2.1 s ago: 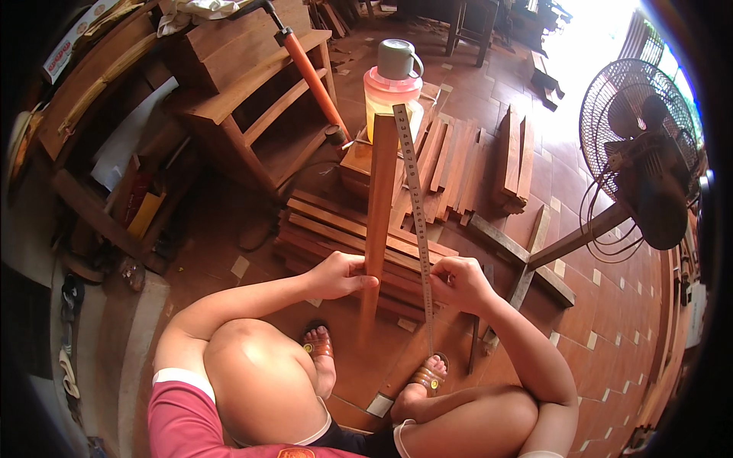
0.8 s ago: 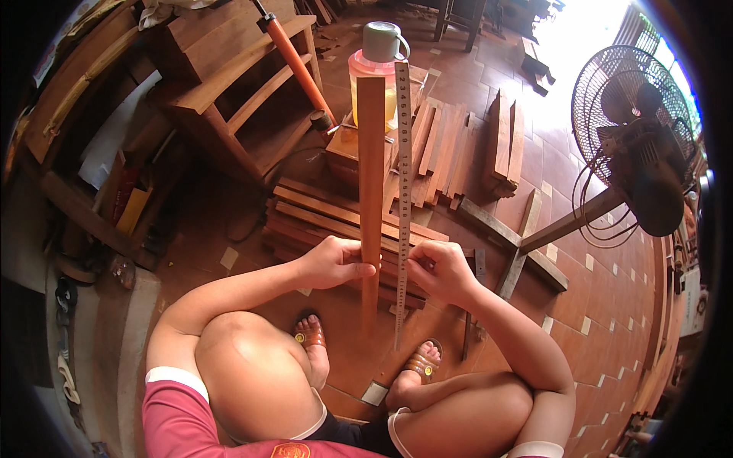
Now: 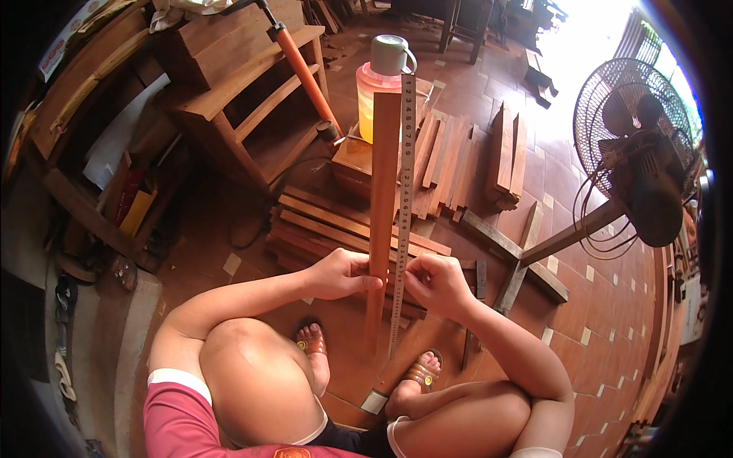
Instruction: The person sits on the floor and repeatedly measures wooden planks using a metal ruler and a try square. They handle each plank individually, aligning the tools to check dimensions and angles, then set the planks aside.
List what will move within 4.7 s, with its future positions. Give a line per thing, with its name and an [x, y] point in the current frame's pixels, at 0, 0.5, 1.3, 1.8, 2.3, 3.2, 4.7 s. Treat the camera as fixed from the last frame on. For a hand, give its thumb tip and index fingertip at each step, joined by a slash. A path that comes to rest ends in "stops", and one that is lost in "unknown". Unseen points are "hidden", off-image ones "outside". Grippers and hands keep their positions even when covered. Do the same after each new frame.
reddish-brown wooden plank: [380, 229] [380, 228] [380, 229] [379, 231] [377, 234] [373, 239] [327, 310]
metal ruler: [403, 231] [402, 233] [401, 236] [400, 236] [399, 249] [477, 252] [487, 315]
right hand: [405, 277]/[408, 274] [404, 279]/[409, 277] [403, 281]/[407, 279] [402, 280]/[405, 278] [397, 281]/[400, 278] [480, 268]/[482, 267] [486, 334]/[488, 336]

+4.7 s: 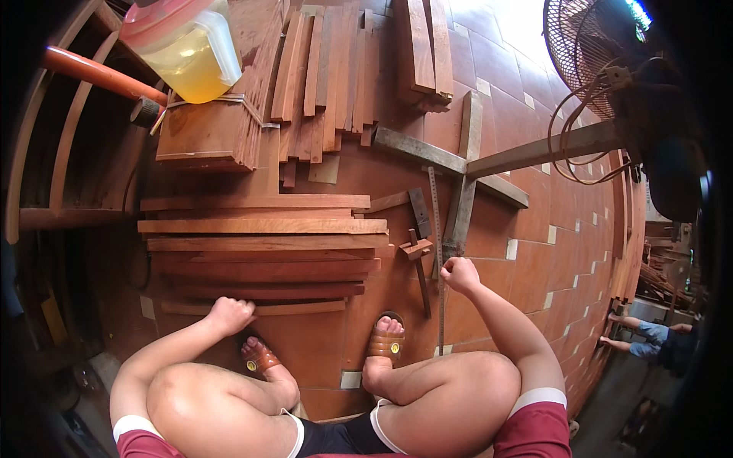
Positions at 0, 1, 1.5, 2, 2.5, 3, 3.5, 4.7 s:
light brown wooden plank: [263, 226] [266, 221] [305, 196] [296, 227] [337, 271] [336, 251] [337, 243] [325, 281]
dark wooden try square: [416, 203] [416, 199] [446, 176] [583, 159] [579, 180] [611, 225] [618, 272] [636, 255]
left hand: [251, 314]/[246, 308] [238, 229]/[242, 212] [235, 269]/[232, 244] [245, 314]/[236, 288] [279, 335]/[294, 311] [272, 329]/[285, 301] [265, 320]/[275, 295] [253, 342]/[286, 343]
right hand: [444, 270]/[447, 270] [414, 215]/[428, 202] [444, 191]/[464, 176] [553, 172]/[547, 149] [534, 191]/[537, 160] [541, 246]/[558, 178] [535, 293]/[571, 195] [577, 269]/[571, 200]

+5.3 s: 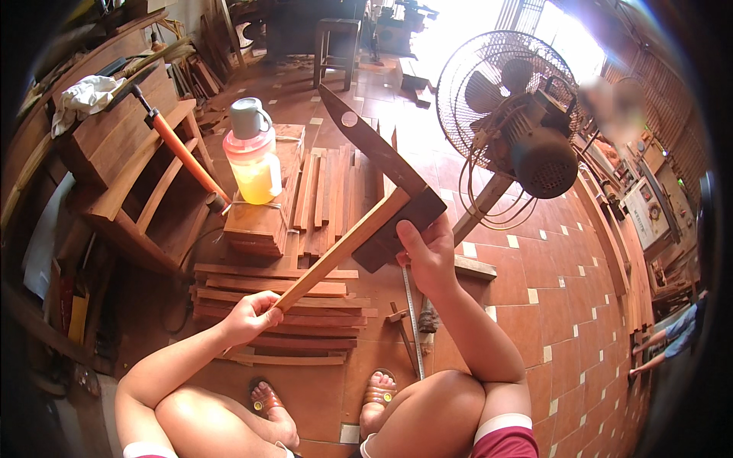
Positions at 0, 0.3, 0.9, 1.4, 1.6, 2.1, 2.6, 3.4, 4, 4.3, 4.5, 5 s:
light brown wooden plank: [322, 269] [326, 267] [330, 264] [326, 270] [332, 264] [336, 280] [338, 279] [338, 282] [339, 273] stops
dark wooden try square: [419, 199] [421, 199] [432, 203] [420, 200] [439, 202] [448, 194] [442, 187] [456, 193] [448, 200] [451, 201] stops
left hand: [282, 312]/[285, 310] [285, 318]/[286, 310] [284, 307]/[282, 296] [287, 318]/[288, 312] [284, 318]/[285, 313] [294, 337]/[297, 331] [297, 342]/[302, 339] [295, 330]/[301, 334] [289, 324]/[291, 327] [291, 327]/[291, 330] [292, 327]/[292, 332] [295, 328]/[292, 336]
right hand: [401, 222]/[411, 204] [405, 221]/[410, 199] [402, 227]/[404, 202] [387, 223]/[394, 208] [395, 223]/[409, 199] [408, 219]/[412, 195] [385, 236]/[388, 201] [392, 240]/[396, 202] [385, 249]/[389, 201] [386, 249]/[388, 201] [388, 247]/[392, 199] [386, 248]/[389, 209]

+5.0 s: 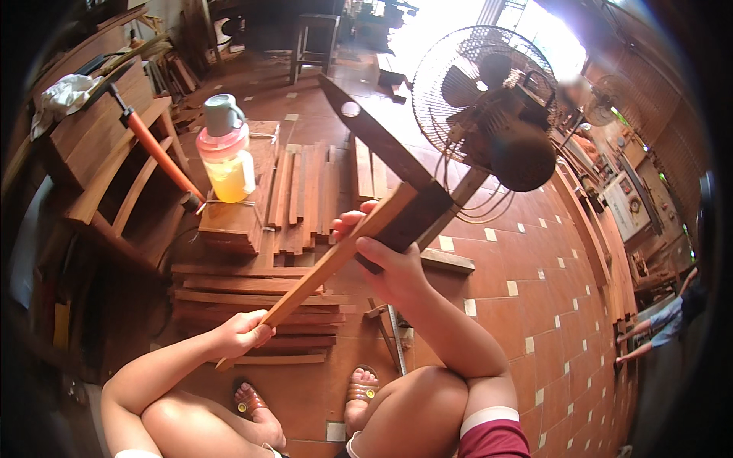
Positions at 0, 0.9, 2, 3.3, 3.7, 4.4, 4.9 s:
light brown wooden plank: [317, 275] [316, 274] [295, 338] [292, 332] [289, 328] [315, 318] [320, 316]
dark wooden try square: [429, 195] [423, 194] [321, 289] [317, 275] [316, 269] [363, 249] [369, 250]
left hand: [272, 327]/[270, 336] [270, 329]/[271, 338] [285, 325]/[265, 279] [281, 304]/[268, 262] [278, 301]/[265, 257] [231, 270]/[204, 225] [229, 277]/[203, 238]
right hand: [360, 244]/[363, 204] [353, 246]/[358, 208] [291, 333]/[285, 316] [296, 330]/[283, 306] [294, 325]/[279, 299] [326, 312]/[313, 287] [329, 309]/[318, 292]

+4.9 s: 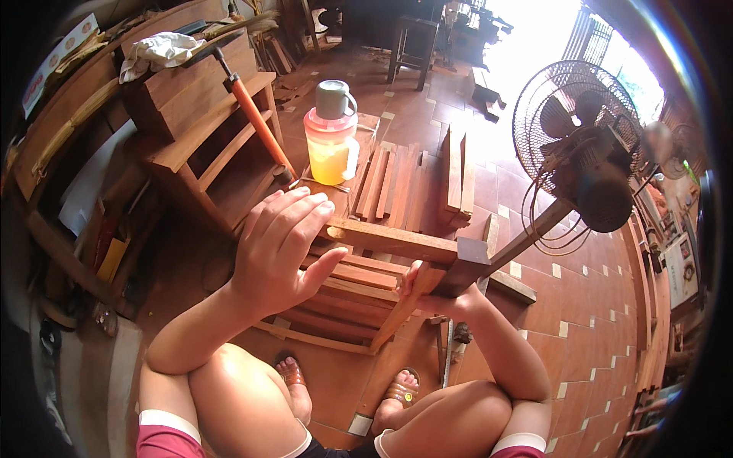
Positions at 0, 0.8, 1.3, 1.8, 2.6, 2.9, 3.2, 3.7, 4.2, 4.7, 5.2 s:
light brown wooden plank: [405, 307] [401, 310] [398, 311] [397, 313] [395, 312] [395, 311] [394, 313] [378, 333] [376, 329] [375, 322] [386, 313]
dark wooden try square: [465, 255] [455, 264] [453, 268] [449, 270] [445, 268] [446, 268] [442, 271] [404, 293] [405, 284] [405, 274] [427, 270]
left hand: [339, 250]/[327, 208] [329, 245]/[324, 220] [324, 248]/[320, 227] [305, 244]/[313, 231] [306, 242]/[310, 230] [307, 242]/[309, 230] [308, 252]/[315, 232] [390, 315]/[390, 276] [386, 301]/[398, 269] [386, 293]/[395, 260] [371, 296]/[373, 255]
right hand: [415, 302]/[409, 284] [410, 308]/[402, 292] [408, 311]/[400, 295] [407, 318]/[397, 296] [402, 318]/[389, 287] [401, 317]/[394, 297] [399, 317]/[392, 300] [373, 331]/[367, 310] [376, 329]/[368, 310] [378, 321]/[372, 309] [392, 319]/[382, 294]

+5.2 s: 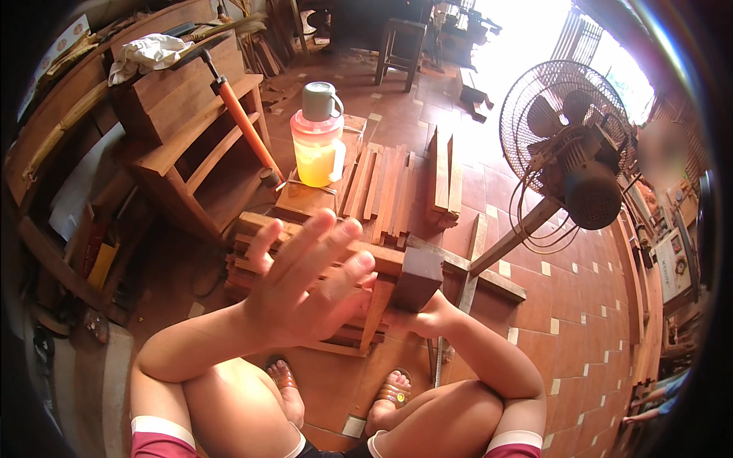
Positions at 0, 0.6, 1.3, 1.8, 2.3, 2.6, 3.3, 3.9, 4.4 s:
light brown wooden plank: [374, 314] [373, 305] [352, 291] [332, 297] [342, 293] [340, 273] [383, 280] [378, 272] [406, 267]
dark wooden try square: [415, 270] [405, 240] [326, 237] [286, 247] [305, 235] [295, 199] [268, 184] [256, 193] [299, 287]
left hand: [359, 297]/[359, 256] [367, 299]/[348, 234] [335, 296]/[346, 248] [284, 299]/[325, 246] [305, 286]/[327, 235] [289, 235]/[296, 204] [259, 207]/[271, 193] [261, 208]/[263, 198] [276, 290]/[294, 281]
right hand: [380, 319]/[370, 295] [367, 285]/[374, 276] [326, 327]/[353, 260] [334, 330]/[335, 296] [339, 326]/[345, 314] [346, 314]/[350, 301] [379, 281]/[372, 277] [380, 299]/[376, 285] [399, 280]/[388, 270]

